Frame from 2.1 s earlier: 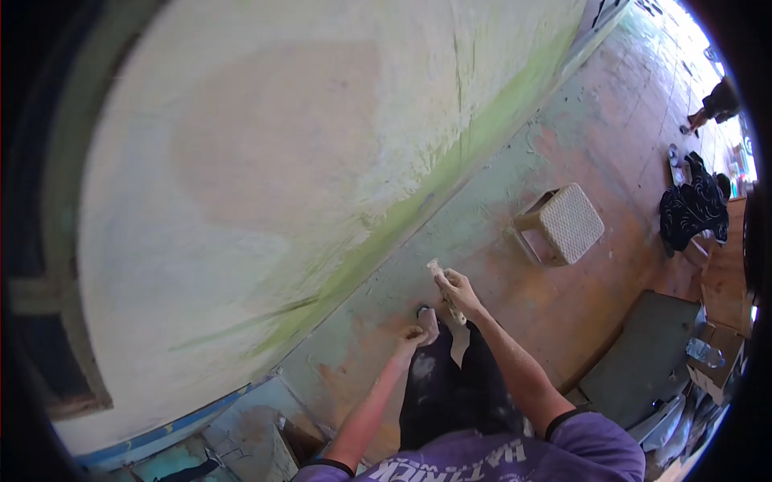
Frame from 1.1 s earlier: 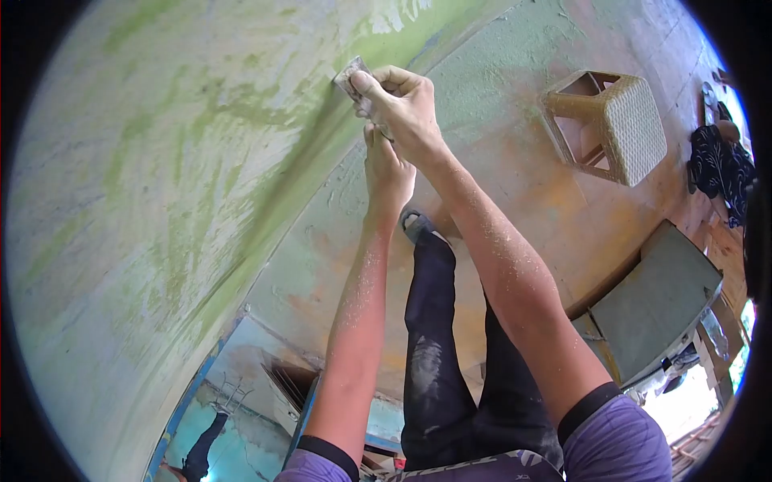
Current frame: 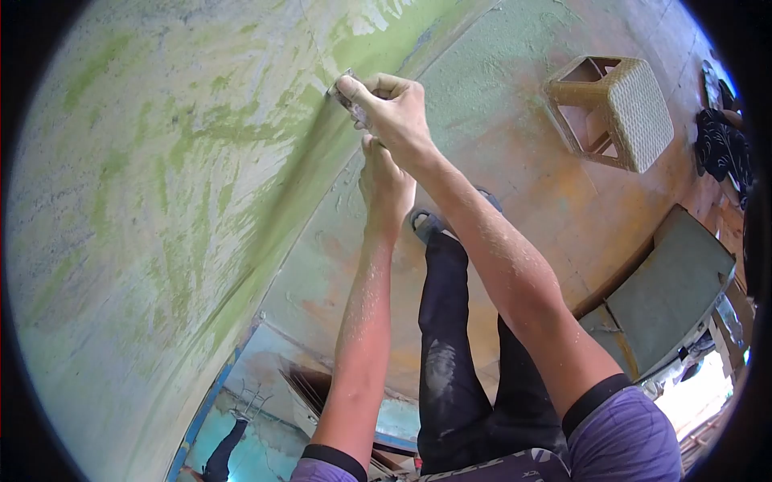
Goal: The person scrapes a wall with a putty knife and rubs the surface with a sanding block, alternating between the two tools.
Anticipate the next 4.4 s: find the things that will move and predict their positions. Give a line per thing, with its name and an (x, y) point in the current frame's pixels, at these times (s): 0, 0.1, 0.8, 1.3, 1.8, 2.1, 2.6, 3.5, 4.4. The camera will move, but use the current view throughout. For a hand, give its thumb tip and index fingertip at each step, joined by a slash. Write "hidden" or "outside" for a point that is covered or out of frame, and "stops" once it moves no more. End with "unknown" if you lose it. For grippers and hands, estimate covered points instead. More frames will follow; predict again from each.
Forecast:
putty knife: (357, 114) (364, 110) (362, 104) (357, 103) (366, 97) (367, 78) (376, 79) (366, 98) (315, 125)
left hand: (411, 150)/(390, 139) (417, 147)/(394, 134) (414, 142)/(392, 127) (421, 158)/(400, 146) (421, 145)/(398, 131) (429, 135)/(402, 120) (433, 125)/(406, 109) (423, 140)/(391, 122) (381, 165)/(373, 159)
right hand: (338, 86)/(351, 108) (338, 76)/(356, 101) (351, 72)/(355, 90) (350, 70)/(359, 92) (357, 65)/(361, 84) (356, 44)/(363, 67) (366, 49)/(370, 62) (353, 59)/(358, 68) (304, 100)/(314, 107)

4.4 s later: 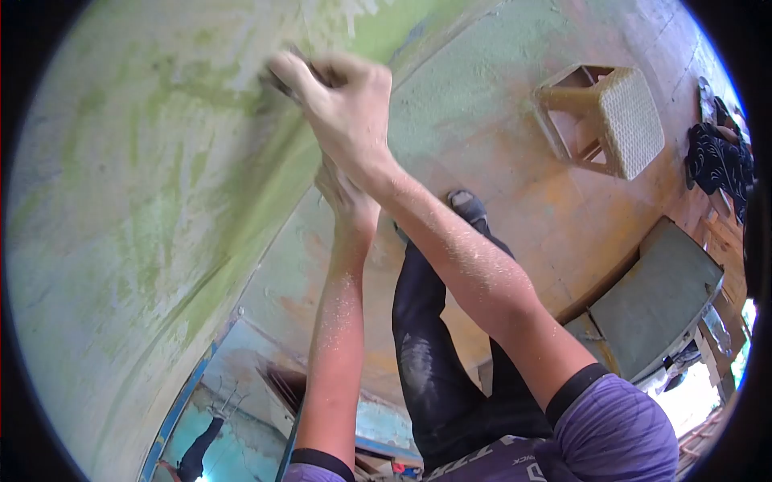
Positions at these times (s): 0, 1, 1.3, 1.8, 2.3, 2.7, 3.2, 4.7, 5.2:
putty knife: (299, 104) (314, 129) (295, 128) (319, 142) (315, 130) (324, 122) (276, 176) (653, 459) hidden
small sanding block: hidden hidden hidden hidden hidden hidden hidden outside (660, 438)
left hand: (363, 150)/(356, 145) (367, 162)/(354, 160) (362, 159)/(348, 155) (370, 173)/(351, 167) (368, 159)/(346, 153) (359, 152)/(342, 147) (376, 259)/(334, 216) outside (673, 428)/(651, 446)
right hand: (288, 71)/(298, 81) (291, 102)/(302, 114) (273, 100)/(288, 106) (296, 118)/(307, 126) (294, 104)/(299, 114) (295, 82)/(303, 105) (182, 233)/(244, 144) (635, 474)/(648, 455) unknown

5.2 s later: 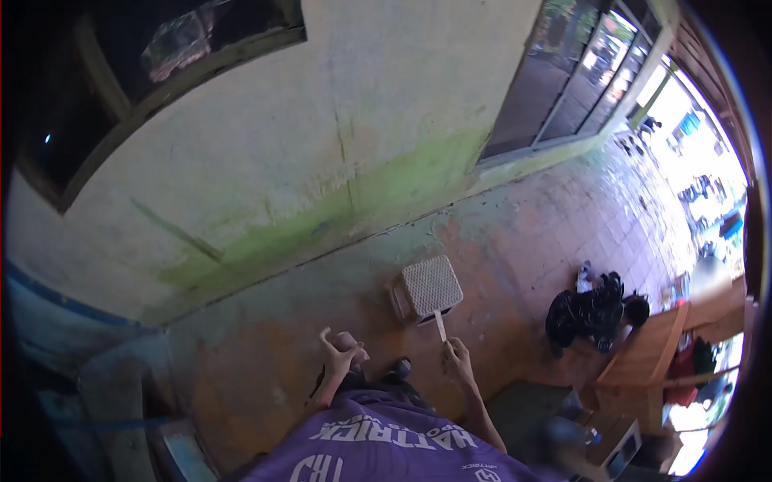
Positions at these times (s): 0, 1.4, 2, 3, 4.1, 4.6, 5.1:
putty knife: (443, 334) (415, 244) (403, 230) (357, 201) (363, 197) (354, 196) (353, 202)
small sanding block: (346, 343) (343, 270) (358, 264) hidden hidden hidden hidden
left hand: (356, 340)/(331, 330) (349, 271)/(350, 270) (363, 262)/(364, 263) (363, 212)/(362, 215) (367, 208)/(366, 211) (362, 209)/(360, 210) (360, 214)/(357, 217)
right hand: (446, 342)/(443, 346) (413, 242)/(417, 253) (399, 223)/(402, 227) (351, 189)/(352, 194) (358, 182)/(359, 188) (351, 182)/(353, 188) (348, 189)/(350, 193)

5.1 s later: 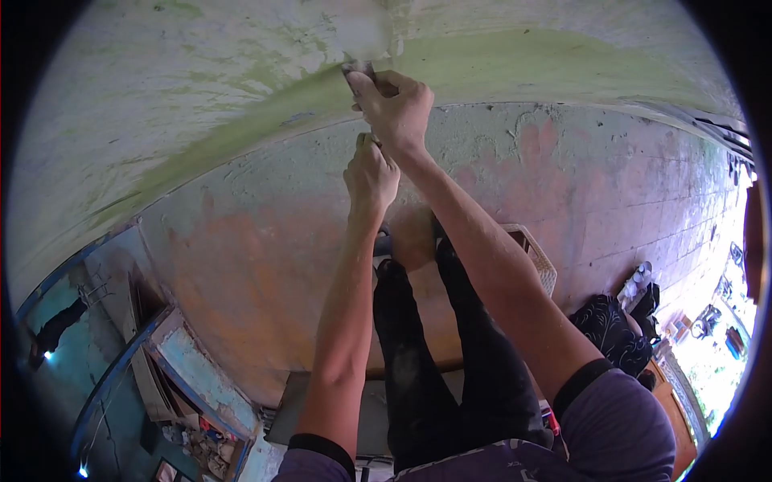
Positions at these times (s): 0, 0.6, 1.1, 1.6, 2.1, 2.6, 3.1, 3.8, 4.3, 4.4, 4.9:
putty knife: (365, 108) (411, 105) (424, 85) (426, 101) (403, 88) (402, 99) (418, 98) (434, 95) (457, 80) (453, 97) (453, 63)
left hand: (384, 142)/(376, 142) (423, 136)/(408, 135) (433, 123)/(422, 119) (432, 136)/(422, 130) (426, 129)/(410, 126) (422, 148)/(398, 135) (434, 145)/(410, 130) (441, 138)/(429, 128) (460, 128)/(445, 125) (450, 134)/(436, 132) (465, 127)/(445, 120)
right hand: (353, 77)/(359, 86) (401, 66)/(405, 78) (421, 50)/(424, 68) (424, 64)/(426, 78) (411, 58)/(415, 66) (401, 64)/(409, 74) (430, 58)/(435, 68) (440, 62)/(442, 69) (482, 46)/(478, 58) (465, 65)/(461, 79) (490, 33)/(485, 52)

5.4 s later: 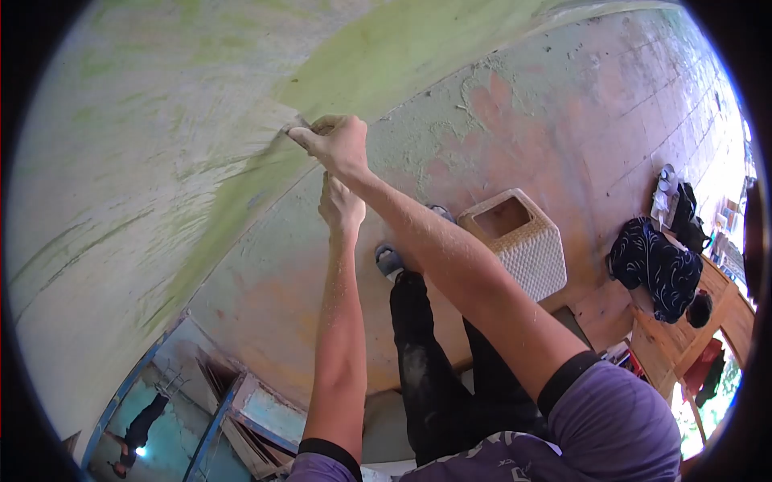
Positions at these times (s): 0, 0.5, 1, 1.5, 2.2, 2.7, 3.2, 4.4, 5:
putty knife: (314, 147) (309, 130) (328, 127) (311, 124) (320, 126) (353, 135) (337, 116) (358, 119) (344, 114)
left hand: (355, 179)/(332, 172) (352, 158)/(344, 162) (356, 151)/(347, 153) (348, 150)/(342, 149) (354, 153)/(345, 156) (371, 162)/(359, 170) (366, 142)/(355, 150) (379, 144)/(366, 152) (373, 138)/(354, 151)
right hand: (286, 133)/(303, 130) (287, 103)/(304, 114) (306, 105)/(320, 109) (289, 89)/(306, 101) (300, 99)/(317, 110) (330, 103)/(345, 124) (312, 82)/(329, 100) (336, 92)/(353, 105) (316, 75)/(340, 98)

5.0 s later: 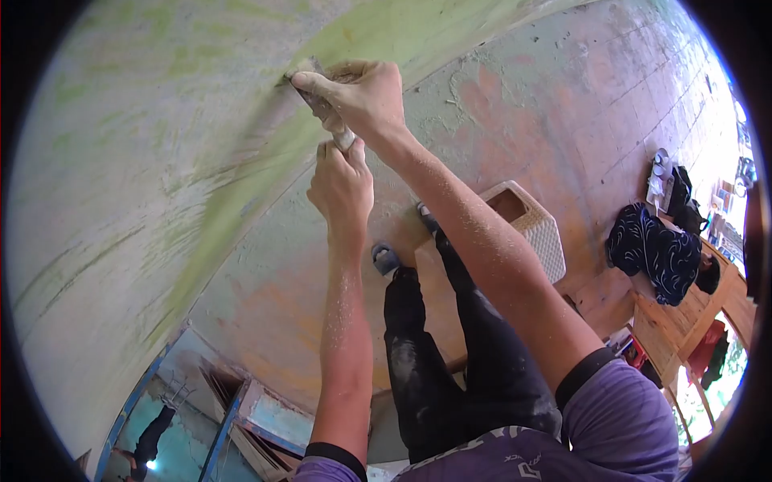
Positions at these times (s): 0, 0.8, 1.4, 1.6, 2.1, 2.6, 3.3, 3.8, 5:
putty knife: (330, 117) (434, 425) (500, 474) (501, 477) outside outside outside (370, 466) (388, 133)
small sanding block: hidden (406, 454) (370, 452) outside outside outside (315, 458) (304, 438) hidden
left hand: (361, 140)/(343, 153) (421, 463)/(413, 444) (363, 459)/(362, 443) outside/(395, 481) outside outside/(311, 481) (314, 462)/(315, 453) (319, 450)/(311, 431) (416, 171)/(405, 160)
right hand: (299, 79)/(324, 101) (415, 452)/(424, 431) outside/(495, 469) (494, 481)/(497, 475) outside outside outside (356, 470)/(364, 457) (388, 97)/(389, 119)

